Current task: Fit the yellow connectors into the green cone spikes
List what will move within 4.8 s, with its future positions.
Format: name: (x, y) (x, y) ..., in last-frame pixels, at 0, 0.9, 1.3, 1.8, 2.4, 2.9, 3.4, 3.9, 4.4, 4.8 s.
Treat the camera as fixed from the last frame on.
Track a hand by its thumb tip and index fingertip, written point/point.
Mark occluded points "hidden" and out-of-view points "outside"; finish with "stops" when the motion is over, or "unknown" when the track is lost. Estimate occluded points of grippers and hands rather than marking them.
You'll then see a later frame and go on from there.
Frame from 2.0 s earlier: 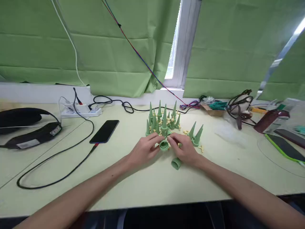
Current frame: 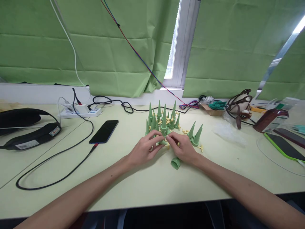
left hand: (162, 145)/(166, 142) (161, 135)/(159, 142) (164, 137)/(164, 144) (162, 145)/(163, 138) (159, 144)/(160, 134) (160, 135)/(158, 148) (162, 138)/(157, 146) (163, 144)/(162, 143) (161, 144)/(165, 140) (160, 136)/(159, 145)
right hand: (168, 137)/(169, 144) (170, 135)/(169, 140) (168, 138)/(166, 142) (169, 138)/(169, 145) (169, 136)/(170, 144) (167, 138)/(166, 143) (167, 139)/(166, 142) (167, 139)/(173, 147) (168, 137)/(174, 146) (170, 135)/(170, 141)

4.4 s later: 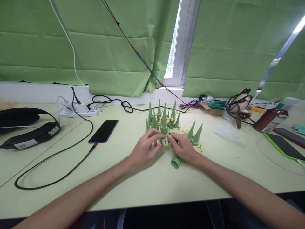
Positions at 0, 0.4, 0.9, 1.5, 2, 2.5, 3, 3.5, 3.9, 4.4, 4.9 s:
green cone spike: (163, 141) (163, 141) (163, 144) (164, 144) (162, 137) (161, 138) (163, 139) (163, 136) (165, 134) (163, 143) (163, 138)
left hand: (161, 143)/(165, 139) (160, 135)/(159, 144) (164, 139)/(161, 144) (159, 144)/(165, 142) (160, 135)/(156, 146) (164, 139)/(158, 146) (165, 144)/(165, 143) (163, 141)/(161, 135) (162, 136)/(159, 141) (163, 137)/(161, 145) (165, 145)/(163, 139)
right hand: (168, 136)/(174, 145) (170, 134)/(170, 141) (168, 136)/(169, 143) (168, 137)/(175, 147) (167, 137)/(169, 144) (167, 138)/(170, 145) (168, 137)/(176, 146) (170, 133)/(174, 144) (171, 133)/(173, 141) (169, 136)/(167, 142) (170, 136)/(173, 146)

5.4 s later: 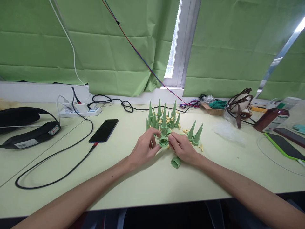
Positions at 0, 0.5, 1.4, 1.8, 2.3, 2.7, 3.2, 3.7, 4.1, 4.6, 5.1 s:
left hand: (160, 143)/(160, 138) (160, 132)/(159, 146) (165, 142)/(162, 145) (163, 145)/(167, 142) (163, 140)/(158, 140) (163, 135)/(160, 147) (166, 145)/(161, 141) (158, 143)/(163, 142) (160, 136)/(158, 139) (163, 137)/(159, 146) (165, 144)/(164, 142)

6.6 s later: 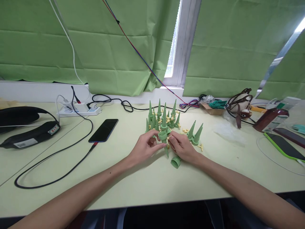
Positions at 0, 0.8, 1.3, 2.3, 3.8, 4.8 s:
left hand: (167, 145)/(162, 139) (163, 144)/(161, 146) (164, 137)/(162, 146) (164, 139)/(159, 143) (164, 141)/(163, 133) (164, 134)/(162, 146)
right hand: (169, 136)/(172, 145) (168, 136)/(173, 147) (167, 137)/(166, 144) (167, 138)/(169, 145) (167, 136)/(173, 146) (168, 136)/(167, 142)

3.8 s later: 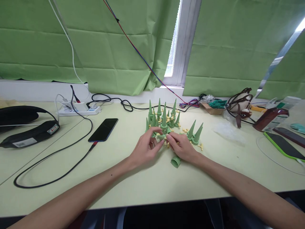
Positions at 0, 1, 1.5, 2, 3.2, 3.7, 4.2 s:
left hand: (164, 141)/(163, 133) (164, 134)/(162, 145) (165, 134)/(162, 139) (166, 140)/(161, 138) (163, 140)/(161, 146) (161, 133)/(162, 149) (163, 137)/(160, 146)
right hand: (167, 135)/(173, 145) (168, 135)/(167, 142) (166, 138)/(166, 142) (167, 138)/(167, 143) (170, 134)/(171, 144) (168, 137)/(167, 144) (168, 138)/(168, 145)

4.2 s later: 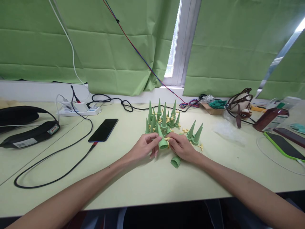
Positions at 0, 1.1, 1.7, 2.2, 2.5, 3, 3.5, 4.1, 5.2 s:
green cone spike: (162, 140) (164, 136) (165, 142) (164, 142) (165, 142) (162, 139) (162, 139) (163, 137) (156, 132)
yellow connector: (167, 139) hidden (168, 137) (167, 137) (167, 138) (166, 139) (166, 139) hidden (159, 136)
left hand: (163, 137)/(160, 146) (164, 140)/(161, 139) (166, 139)/(161, 148) (161, 144)/(162, 144) (158, 142)/(159, 146) (162, 134)/(160, 145) (165, 141)/(160, 145) (162, 141)/(166, 140) (155, 131)/(158, 135)
right hand: (168, 138)/(168, 145) (170, 132)/(174, 143) (169, 135)/(169, 142) (169, 136)/(174, 148) (168, 136)/(174, 147) (168, 136)/(171, 145) (167, 138)/(174, 146) (168, 134)/(172, 146) (157, 140)/(168, 144)

